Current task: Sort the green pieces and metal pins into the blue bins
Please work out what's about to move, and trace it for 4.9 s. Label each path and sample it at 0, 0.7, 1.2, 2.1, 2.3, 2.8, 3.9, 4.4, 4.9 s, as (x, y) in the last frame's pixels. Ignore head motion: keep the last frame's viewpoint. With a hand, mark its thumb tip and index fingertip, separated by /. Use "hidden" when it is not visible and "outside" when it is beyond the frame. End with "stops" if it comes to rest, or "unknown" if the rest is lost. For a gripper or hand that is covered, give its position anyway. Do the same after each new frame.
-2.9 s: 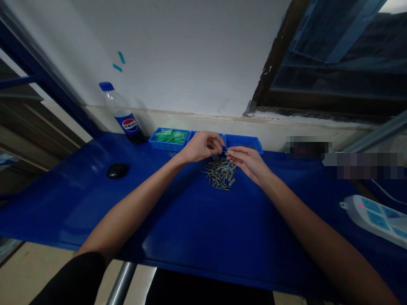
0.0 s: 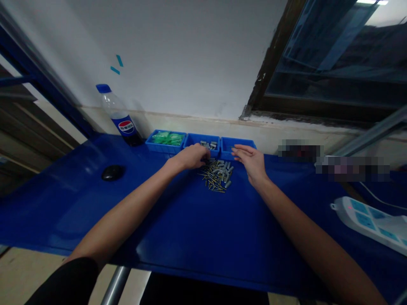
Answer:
left hand: (203, 163)/(208, 160) (202, 159)/(208, 160) (210, 161)/(215, 158) (222, 153)/(217, 159) (215, 158)/(214, 160) (202, 165)/(209, 166) (217, 156)/(220, 157) (220, 155)/(220, 154) unknown
right hand: (233, 150)/(234, 147) (233, 153)/(233, 148) (231, 153)/(231, 150) (226, 155)/(225, 153) (230, 151)/(230, 150) (233, 149)/(233, 148) (226, 153)/(224, 154) (223, 157)/(223, 155) (236, 152)/(236, 147)

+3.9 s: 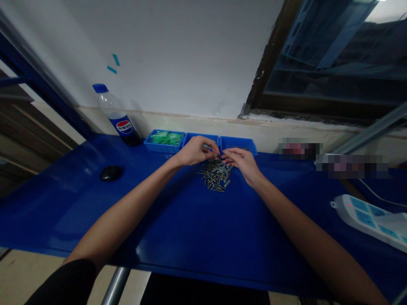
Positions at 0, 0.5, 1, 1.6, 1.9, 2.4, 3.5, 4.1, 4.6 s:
right hand: (224, 152)/(223, 153) (222, 157)/(222, 154) (235, 151)/(235, 146) (233, 151)/(233, 148) (233, 151)/(233, 148) (232, 152)/(232, 149) (234, 150)/(235, 146) (232, 151)/(232, 148) (224, 155)/(223, 153)

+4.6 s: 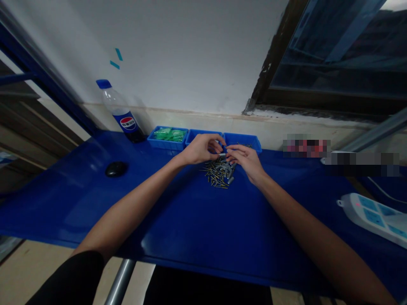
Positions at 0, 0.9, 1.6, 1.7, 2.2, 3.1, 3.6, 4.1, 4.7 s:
gray wall anchor: (222, 154) (214, 142) hidden hidden hidden hidden hidden hidden hidden
gray wall anchor: hidden hidden hidden hidden (222, 152) (215, 141) hidden hidden hidden
left hand: (218, 157)/(225, 147) (215, 145)/(218, 143) (213, 159)/(216, 158) (212, 159)/(216, 159) (219, 153)/(224, 151) (214, 144)/(219, 143) (212, 161)/(223, 164) (212, 158)/(218, 161) (216, 154)/(227, 149)

